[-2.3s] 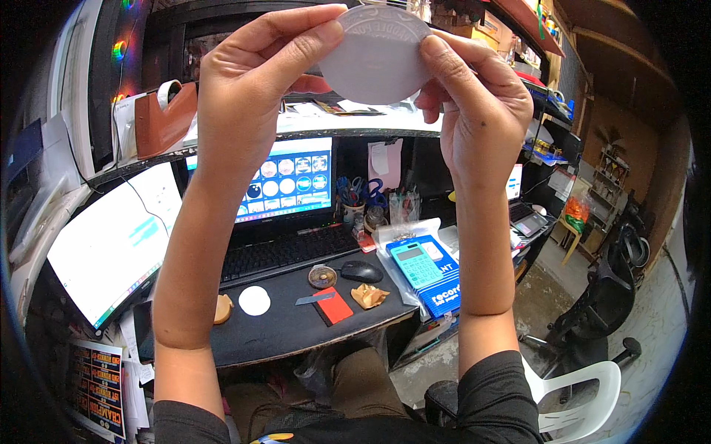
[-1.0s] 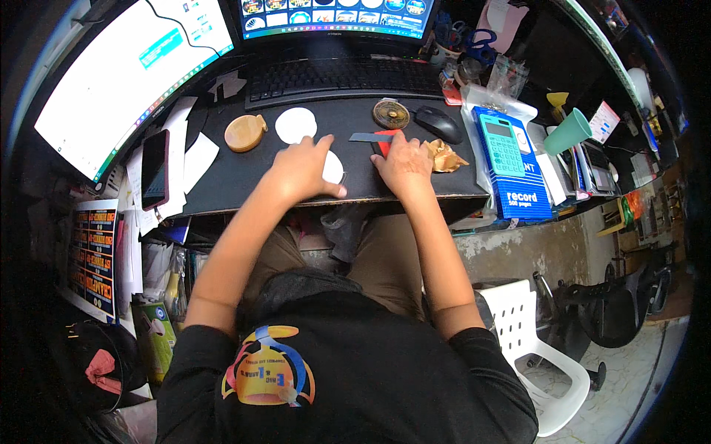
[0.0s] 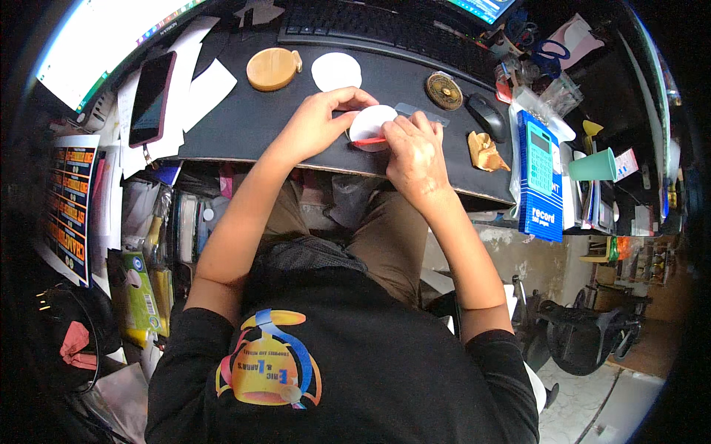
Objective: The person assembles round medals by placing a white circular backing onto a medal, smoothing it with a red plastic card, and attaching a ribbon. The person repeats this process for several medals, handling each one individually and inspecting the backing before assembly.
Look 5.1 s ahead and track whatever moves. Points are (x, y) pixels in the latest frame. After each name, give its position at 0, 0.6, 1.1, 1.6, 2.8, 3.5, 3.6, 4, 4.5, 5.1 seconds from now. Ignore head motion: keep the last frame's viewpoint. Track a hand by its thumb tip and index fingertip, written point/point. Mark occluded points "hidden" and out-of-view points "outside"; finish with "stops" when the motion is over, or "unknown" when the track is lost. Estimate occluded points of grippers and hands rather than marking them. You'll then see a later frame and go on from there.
white round backing liner: hidden hidden (393, 198) (384, 196) (386, 196) (389, 197) (388, 197) (384, 198) (438, 154) (427, 244)
red plastic squeegee card: (375, 140) (382, 145) (368, 102) (381, 148) (366, 105) (375, 115) (374, 102) (413, 90) (433, 148) (433, 148)
left hand: (359, 120)/(373, 105) (364, 113)/(358, 111) (383, 186)/(385, 172) (383, 188)/(387, 174) (385, 190)/(387, 180) (388, 190)/(387, 180) (387, 189)/(387, 181) (382, 193)/(385, 181) (423, 145)/(422, 132) (382, 161)/(383, 104)
right hand: (396, 152)/(387, 137) (406, 147)/(394, 140) (389, 108)/(383, 101) (402, 153)/(394, 145) (387, 114)/(385, 108) (393, 118)/(393, 113) (392, 107)/(392, 103) (419, 99)/(429, 85) (457, 151)/(458, 132) (441, 228)/(445, 221)

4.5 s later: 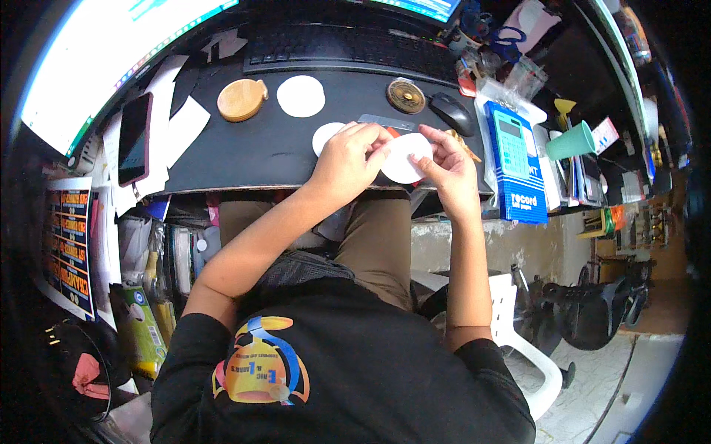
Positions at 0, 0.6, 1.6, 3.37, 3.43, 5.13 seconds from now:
clear round medal with white-backed printed sticker: (330, 140) (344, 147) (384, 89) (407, 95) stops
white round backing liner: (405, 158) (409, 246) hidden hidden hidden hidden
left hand: (389, 151)/(386, 139) (353, 172)/(347, 118) (404, 64)/(378, 70) (132, 275)/(122, 251) (96, 360)/(82, 341) unknown
right hand: (424, 151)/(422, 133) (421, 228)/(423, 221) (361, 198)/(378, 202) (295, 129)/(303, 132) (291, 121)/(291, 121) (248, 194)/(229, 225)

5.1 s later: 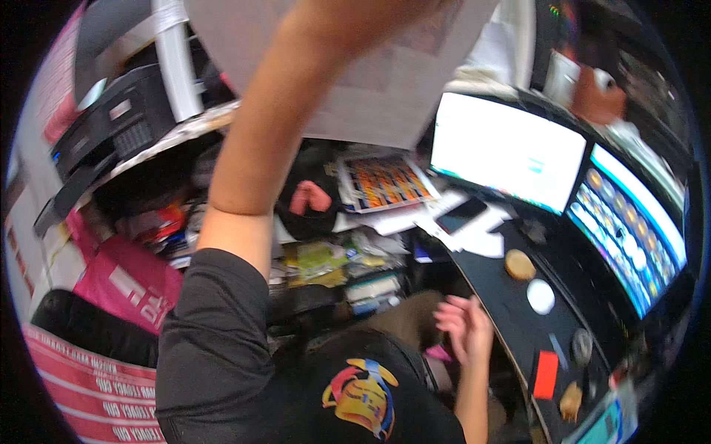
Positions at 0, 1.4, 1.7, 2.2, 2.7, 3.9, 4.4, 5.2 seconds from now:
printed award sticker sheet: hidden (524, 377) (535, 332) (531, 311) (533, 306) (402, 190) (391, 186) (391, 186)
right hand: (481, 300)/(455, 299) (591, 396)/(584, 351) (586, 414)/(583, 384) (574, 386)/(577, 372) (576, 375)/(575, 364) (433, 211)/(432, 209) (522, 328)/(527, 325) (540, 344)/(555, 337)

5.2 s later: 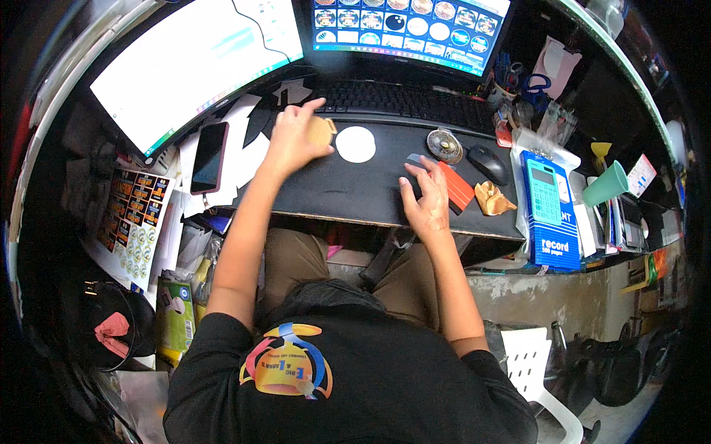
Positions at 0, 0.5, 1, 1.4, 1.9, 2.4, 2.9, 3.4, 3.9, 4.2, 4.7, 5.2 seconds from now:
clear round medal with white-backed printed sticker: (444, 145) (444, 145) (444, 145) (442, 140) (440, 140) (413, 140) (413, 140) (411, 140) (438, 143) stops
red plastic squeegee card: (455, 188) (455, 188) (455, 188) (455, 188) (455, 188) (455, 188) (455, 188) (455, 188) (436, 182) (467, 180) (461, 180) (461, 180)
metal cutter blade: (418, 159) (418, 159) (418, 159) (418, 159) (409, 157) (402, 155) (400, 167) (397, 180) (397, 180) (397, 180) (386, 168) (397, 164)
round medal covered in tan paper: (319, 131) (386, 184) (360, 196) (372, 184) (376, 189) stops
left hand: (329, 155)/(325, 103) (389, 194)/(391, 154) (349, 145)/(380, 154) (381, 172)/(371, 168) (386, 208)/(369, 167) stops
right hand: (403, 182)/(409, 164) (410, 177)/(402, 168) (364, 165)/(370, 143) (425, 162)/(428, 153) (419, 161)/(417, 152) (417, 154)/(424, 150) (407, 163)/(415, 154) (403, 153)/(421, 123) (428, 189)/(444, 165) (422, 179)/(432, 173) (387, 173)/(398, 169) (399, 169)/(398, 162)

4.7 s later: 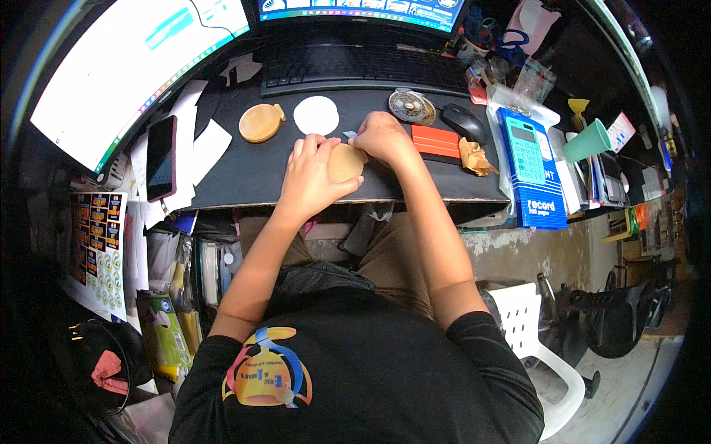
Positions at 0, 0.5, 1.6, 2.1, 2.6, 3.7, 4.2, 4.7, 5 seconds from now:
metal cutter blade: (352, 138) (365, 133) (364, 148) (361, 149) (358, 149) (354, 152) (352, 129) (388, 143) (388, 143)
left hand: (356, 180)/(336, 141) (354, 182)/(338, 140) (353, 183)/(341, 141) (353, 182)/(342, 142) (354, 182)/(342, 141) (355, 182)/(343, 140) (354, 180)/(337, 140) (350, 175)/(328, 133) (327, 146)/(333, 119)
right hand: (354, 143)/(365, 136) (367, 138)/(365, 130) (372, 142)/(379, 141) (372, 141)/(379, 141) (373, 141)/(379, 142) (371, 142)/(377, 141) (371, 123)/(373, 121) (348, 145)/(352, 143) (350, 131)/(352, 129)

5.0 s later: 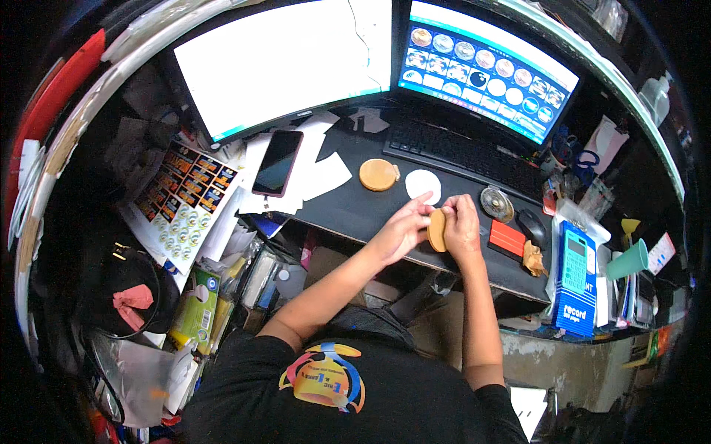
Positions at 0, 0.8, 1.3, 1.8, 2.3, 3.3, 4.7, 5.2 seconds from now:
round medal covered in tan paper: (437, 230) (428, 226) (434, 217) (429, 217) (424, 216) (429, 226) stops
left hand: (428, 215)/(436, 195) (420, 199)/(442, 203) (431, 209)/(451, 201) (427, 207)/(446, 193) (417, 199)/(443, 194) (427, 201)/(456, 201) (424, 222)/(443, 195) (420, 218)/(444, 197)
right hand: (445, 209)/(448, 208) (435, 214)/(439, 211) (444, 210)/(435, 223) (436, 216)/(431, 220) (439, 218)/(432, 221) (431, 224)/(441, 218) (437, 231)/(423, 236) (433, 225)/(423, 227)

